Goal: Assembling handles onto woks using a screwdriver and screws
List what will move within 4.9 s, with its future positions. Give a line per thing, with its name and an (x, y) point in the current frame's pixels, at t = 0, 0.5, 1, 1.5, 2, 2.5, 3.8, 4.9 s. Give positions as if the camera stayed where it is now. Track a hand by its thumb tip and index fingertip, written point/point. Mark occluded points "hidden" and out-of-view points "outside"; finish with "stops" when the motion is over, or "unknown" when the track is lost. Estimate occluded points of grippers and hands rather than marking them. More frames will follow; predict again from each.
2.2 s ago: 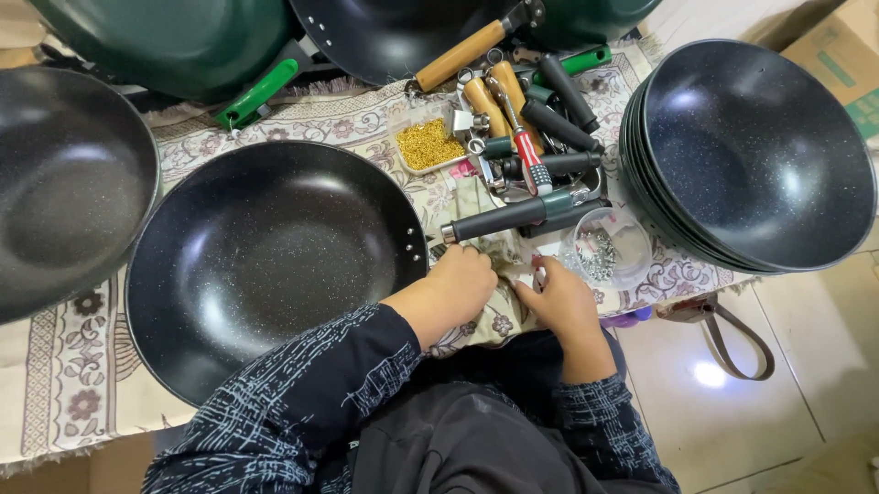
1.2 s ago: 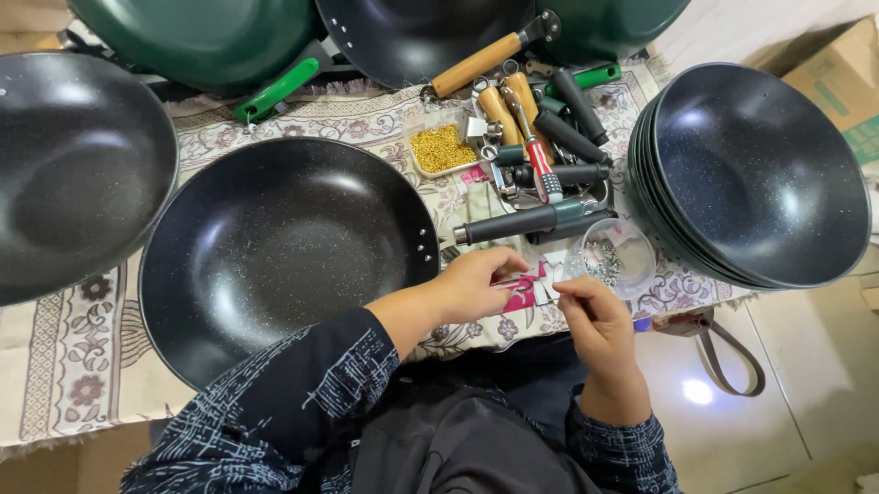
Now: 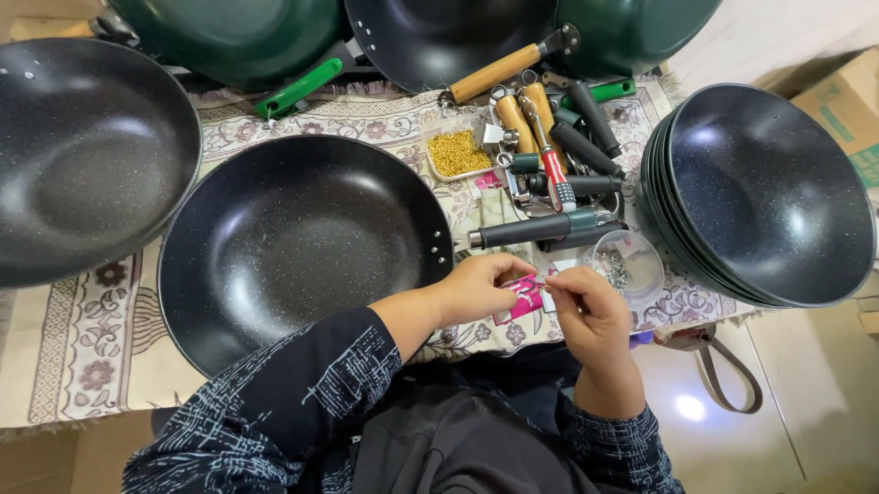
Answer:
pink and white tag with small chain: (519, 295) (520, 295) (519, 304) (524, 310) (530, 297) (532, 301) (537, 303) (531, 294)
left hand: (509, 301)/(531, 278) (508, 298)/(530, 277) (519, 273)/(534, 266) (526, 308)/(532, 307) (520, 294)/(521, 297) (522, 300)/(520, 301) (501, 287)/(520, 290) (516, 281)/(523, 271)
right hand: (553, 286)/(547, 280) (544, 286)/(537, 280) (534, 293)/(534, 281) (528, 310)/(531, 303) (528, 303)/(533, 282) (518, 317)/(532, 276) (550, 305)/(546, 298) (561, 302)/(556, 293)

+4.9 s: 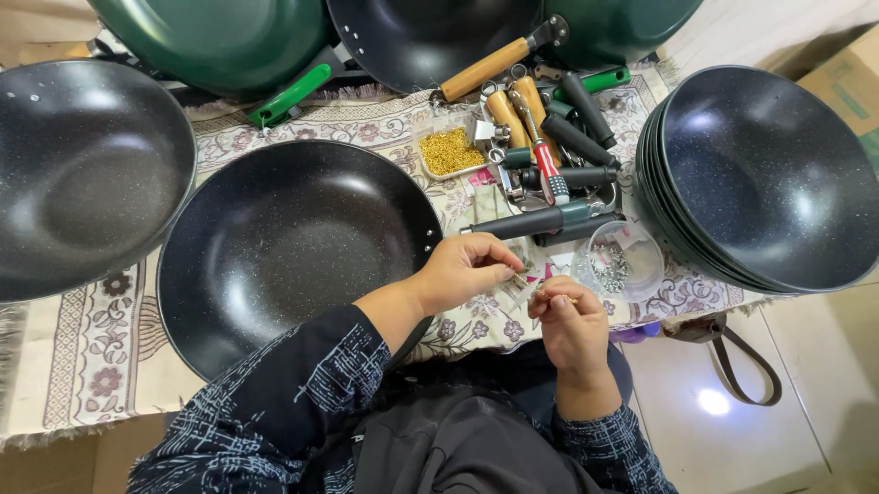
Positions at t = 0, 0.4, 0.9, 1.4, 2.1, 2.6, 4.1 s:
black and dark green wok handle: (533, 222) (533, 222) (533, 222) (548, 218) (541, 263) stops
pink and white tag with small chain: (526, 291) (530, 284) (538, 290) (545, 294) (612, 300) (602, 309) (586, 310)
left hand: (510, 279)/(517, 269) (512, 274)/(519, 265) (539, 279)/(545, 272) (537, 247)/(548, 223) (523, 276)/(548, 247) (523, 281)/(547, 252) (563, 278)/(586, 259)
right hand: (558, 298)/(552, 289) (564, 296)/(564, 285) (545, 285)/(545, 269) (569, 275)/(568, 272) (634, 266)/(639, 262) (624, 274)/(618, 265) (610, 275)/(614, 265)

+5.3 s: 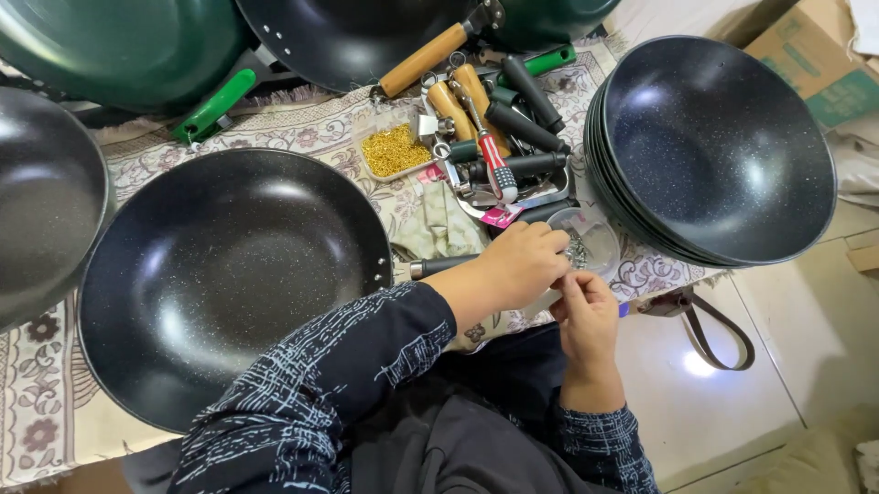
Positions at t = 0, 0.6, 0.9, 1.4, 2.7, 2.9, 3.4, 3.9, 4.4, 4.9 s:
pink and white tag with small chain: (544, 301) (568, 298) (556, 301) (541, 304) (553, 290) (552, 292) (555, 291) stops
right hand: (571, 275)/(566, 281) (583, 303)/(583, 297) (575, 300)/(574, 296) (553, 307)/(562, 296) (564, 281)/(575, 274) (564, 280)/(575, 272) (565, 286)/(571, 273) (563, 272)/(565, 273) (569, 274)/(569, 273) (561, 274)/(566, 271)

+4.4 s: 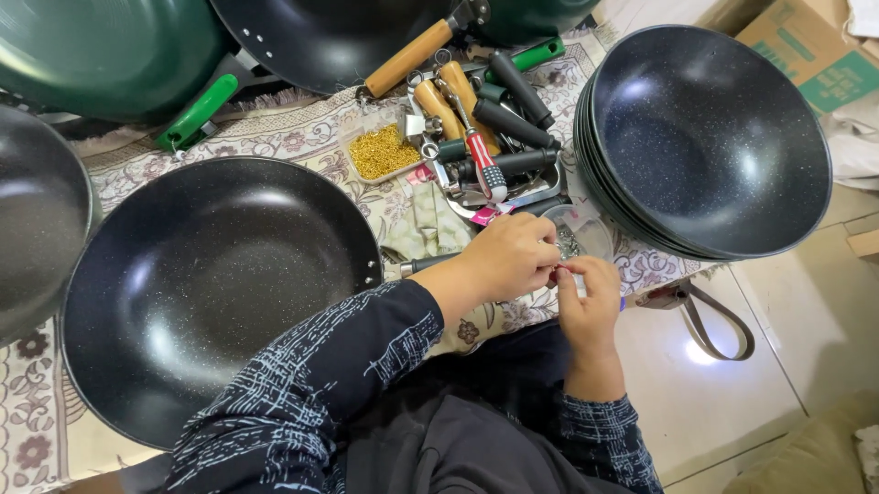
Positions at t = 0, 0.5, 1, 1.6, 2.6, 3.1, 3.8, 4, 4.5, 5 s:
black and dark green wok handle: (456, 259) (452, 260) (444, 262) (436, 264) (448, 265) stops

